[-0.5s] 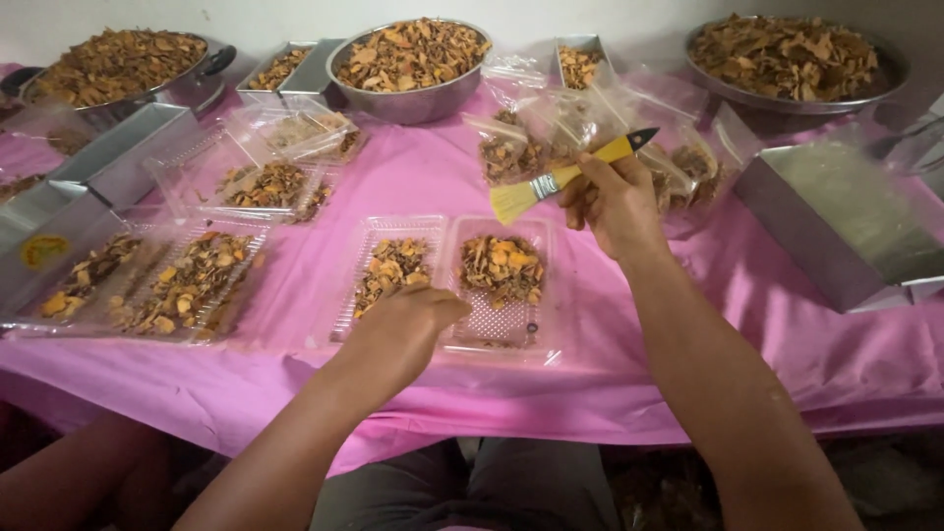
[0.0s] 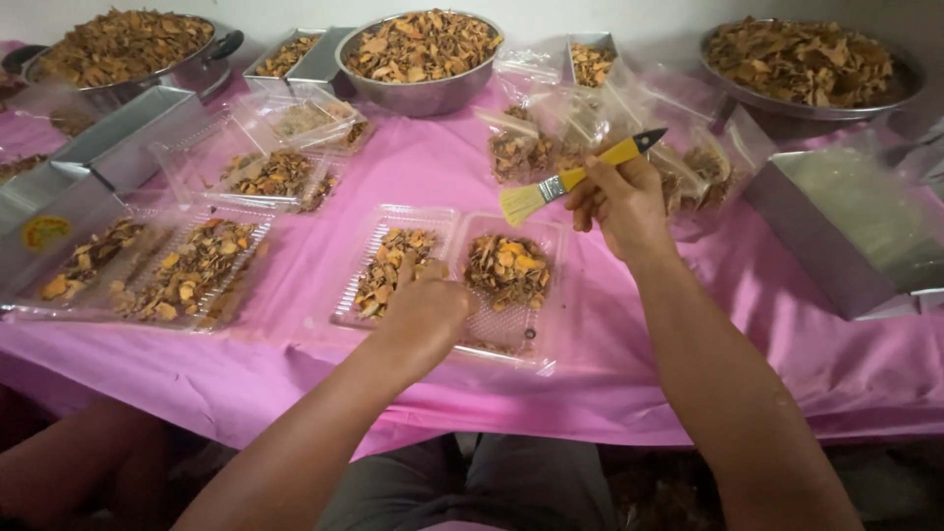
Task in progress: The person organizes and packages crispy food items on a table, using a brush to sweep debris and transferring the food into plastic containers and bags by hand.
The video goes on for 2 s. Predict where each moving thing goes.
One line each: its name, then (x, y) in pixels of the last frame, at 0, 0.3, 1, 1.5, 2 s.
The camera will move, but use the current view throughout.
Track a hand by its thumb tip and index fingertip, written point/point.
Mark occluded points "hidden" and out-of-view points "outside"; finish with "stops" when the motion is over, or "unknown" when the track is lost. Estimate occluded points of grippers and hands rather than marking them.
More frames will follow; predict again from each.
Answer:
open clear plastic clamshell container with crispy chips: (450, 282) (450, 282) (434, 269) (392, 274) (377, 276)
left hand: (464, 310)/(469, 320) (509, 422)/(504, 357) (431, 379)/(478, 345) (522, 305)/(503, 254) (482, 322)/(487, 301)
right hand: (591, 156)/(587, 160) (587, 161)/(589, 166) (584, 161)/(586, 170) (574, 162)/(569, 186) (581, 156)/(581, 162)

